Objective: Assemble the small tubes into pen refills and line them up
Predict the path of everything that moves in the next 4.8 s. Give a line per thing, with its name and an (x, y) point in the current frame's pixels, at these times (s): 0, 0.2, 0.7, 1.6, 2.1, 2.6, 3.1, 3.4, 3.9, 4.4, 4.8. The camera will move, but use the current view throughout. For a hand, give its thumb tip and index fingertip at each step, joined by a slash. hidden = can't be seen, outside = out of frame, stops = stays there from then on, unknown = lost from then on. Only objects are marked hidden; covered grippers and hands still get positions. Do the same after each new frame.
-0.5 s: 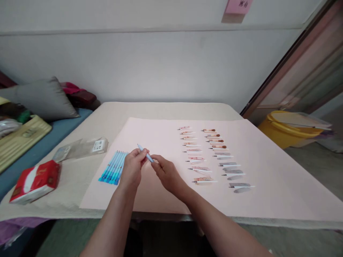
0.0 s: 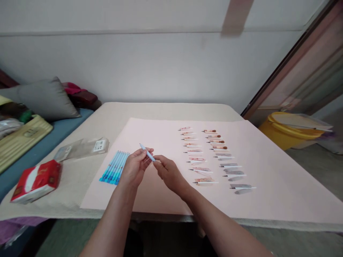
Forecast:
right hand: (156, 162)/(150, 157) (157, 161)/(151, 158) (156, 161)/(152, 167) (157, 160)/(157, 170) (157, 159)/(158, 170) (163, 153)/(158, 164) (156, 162)/(159, 172) (156, 161)/(157, 171) (158, 160)/(156, 168) stops

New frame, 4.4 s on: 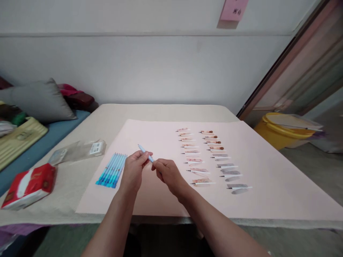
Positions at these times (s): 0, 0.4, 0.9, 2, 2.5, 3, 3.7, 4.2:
blue gradient pen: (151, 158) (151, 159) (152, 160) (155, 161) (150, 168) (124, 174) (119, 175) (120, 174)
left hand: (149, 152)/(151, 154) (148, 152)/(152, 154) (148, 152)/(151, 154) (150, 153)/(153, 155) (146, 154)/(144, 153) (166, 166)/(169, 169) stops
right hand: (155, 163)/(154, 171) (155, 163)/(153, 169) (157, 163)/(154, 170) (170, 150)/(164, 157) (152, 172)/(151, 170) (131, 179)/(128, 176) (123, 178)/(122, 171) (122, 178)/(120, 171)

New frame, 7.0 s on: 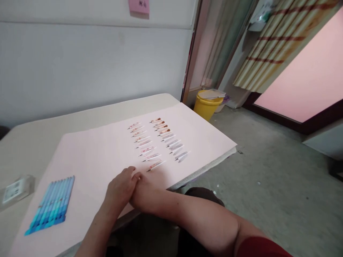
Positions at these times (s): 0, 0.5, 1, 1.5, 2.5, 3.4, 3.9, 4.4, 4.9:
orange-patterned white pen barrel: (155, 165) (155, 165) (149, 169) (127, 174) (119, 171) (106, 173) (88, 178) stops
thin white pen refill: (156, 167) (156, 167) (150, 171) (130, 176) (128, 173) (124, 171) (129, 173) (112, 175) (110, 174)
white pen tip section: hidden hidden hidden hidden hidden hidden (105, 173) (87, 176) (90, 171)
left hand: (137, 173)/(135, 171) (129, 178)/(128, 175) (122, 181)/(121, 180) (113, 173)/(114, 173) (109, 174)/(109, 174) (112, 177)/(112, 178) (104, 174)/(102, 174) (85, 173)/(84, 173) (93, 170)/(94, 168)
right hand: (134, 191)/(129, 185) (161, 161)/(158, 161) (155, 166)/(154, 166) (134, 174)/(135, 174) (134, 168)/(135, 166) (127, 177)/(128, 173) (135, 170)/(136, 170) (123, 175)/(123, 179) (120, 176)/(121, 181)

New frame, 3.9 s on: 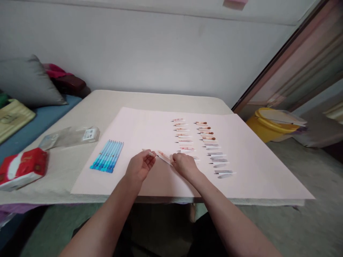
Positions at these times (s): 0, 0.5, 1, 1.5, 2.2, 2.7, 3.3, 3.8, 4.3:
thin white pen refill: (165, 161) (155, 156) stops
white pen tip section: (152, 152) (138, 147) (143, 144) (146, 144) (145, 144) (139, 142) (139, 143) (146, 146) (145, 147)
left hand: (151, 152)/(150, 151) (138, 144)/(137, 143) (146, 145)/(147, 143) (150, 145)/(151, 144) (150, 145)/(151, 145) (146, 143)/(146, 143) (145, 143)/(146, 145) (155, 147)/(153, 151) (154, 147)/(152, 150)
right hand: (173, 161)/(173, 161) (167, 161)/(165, 164) (165, 161)/(164, 165) (165, 160)/(162, 162) (165, 159)/(163, 161) (165, 159)/(163, 162) (164, 160)/(162, 163) (164, 159)/(162, 163) (162, 156)/(161, 160)

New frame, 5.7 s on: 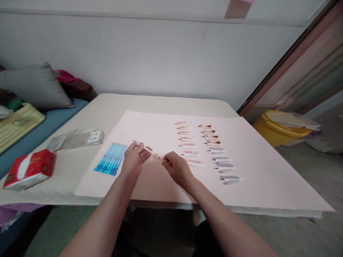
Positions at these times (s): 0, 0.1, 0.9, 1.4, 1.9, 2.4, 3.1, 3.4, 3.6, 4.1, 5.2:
white pen tip section: (137, 143) (140, 144) (145, 145) (145, 145) (148, 145) (149, 149) (149, 149) (150, 148) (151, 148) (149, 149) (148, 149)
left hand: (145, 143)/(142, 145) (148, 144)/(145, 146) (152, 146)/(152, 148) (152, 146)/(152, 149) (152, 145)/(152, 147) (151, 145)/(151, 145) (152, 146)/(148, 143) (152, 147)/(147, 140) (150, 145)/(147, 142) (144, 140)/(145, 143) (144, 143)/(144, 142)
right hand: (165, 162)/(166, 163) (165, 162)/(166, 163) (164, 161)/(163, 162) (162, 161)/(160, 157) (162, 158)/(160, 163) (161, 158)/(160, 166) (160, 159)/(160, 167) (162, 158)/(158, 162) stops

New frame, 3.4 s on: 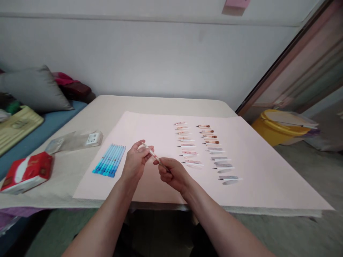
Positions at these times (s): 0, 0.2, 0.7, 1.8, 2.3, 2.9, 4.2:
left hand: (150, 148)/(145, 141) (148, 146)/(145, 143) (141, 141)/(143, 145) (142, 145)/(142, 144) stops

